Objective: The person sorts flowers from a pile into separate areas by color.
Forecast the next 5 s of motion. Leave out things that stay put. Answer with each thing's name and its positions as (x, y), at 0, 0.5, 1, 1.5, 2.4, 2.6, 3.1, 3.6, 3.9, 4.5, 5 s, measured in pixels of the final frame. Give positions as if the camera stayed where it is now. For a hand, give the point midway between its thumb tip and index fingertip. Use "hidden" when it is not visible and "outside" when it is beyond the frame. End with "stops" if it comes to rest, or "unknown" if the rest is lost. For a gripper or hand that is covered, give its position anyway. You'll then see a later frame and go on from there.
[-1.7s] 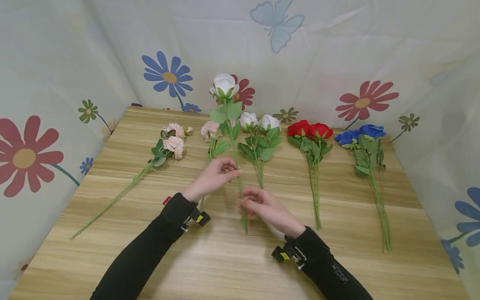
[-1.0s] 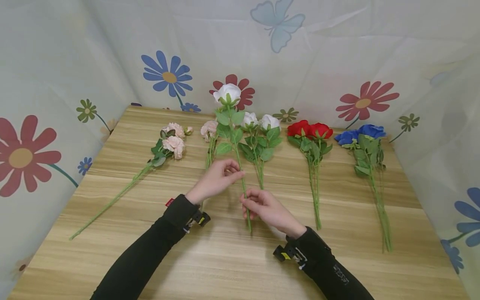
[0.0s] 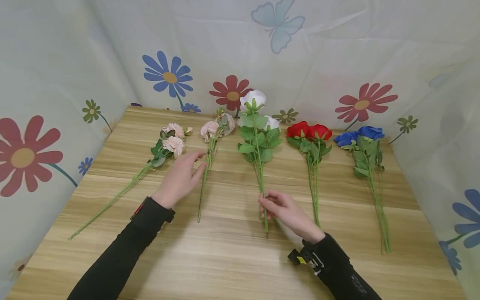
white rose with leafy stem: (257, 148) (269, 152) (266, 156) (263, 156) stops
left hand: (212, 159) (193, 162) (193, 164) (193, 165) (195, 167) (194, 166) (186, 164) (162, 165) (149, 168) (139, 180) (137, 186)
right hand: (262, 201) (272, 204) (272, 207) (272, 211) (273, 202) (272, 196) (267, 180) (247, 174) (236, 174) (225, 179) (226, 181)

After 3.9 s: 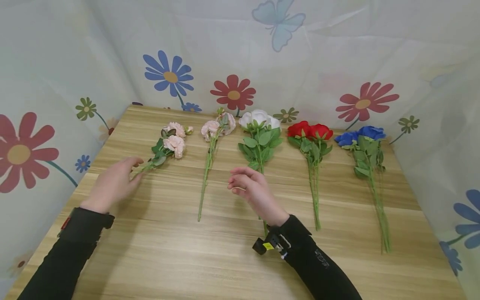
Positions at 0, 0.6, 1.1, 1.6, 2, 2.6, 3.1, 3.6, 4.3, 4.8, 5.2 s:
pink flower sprig with dark leaves: (149, 165) (149, 165) (149, 166) (149, 166) (151, 164) (159, 148) (179, 144) (200, 148) (208, 151) (205, 151) (202, 151)
left hand: (150, 167) (140, 179) (139, 185) (138, 186) (138, 184) (151, 178) (181, 172) (208, 171) (218, 169) (215, 170) (208, 172)
right hand: (236, 174) (225, 178) (226, 180) (227, 180) (229, 181) (239, 179) (249, 178) stops

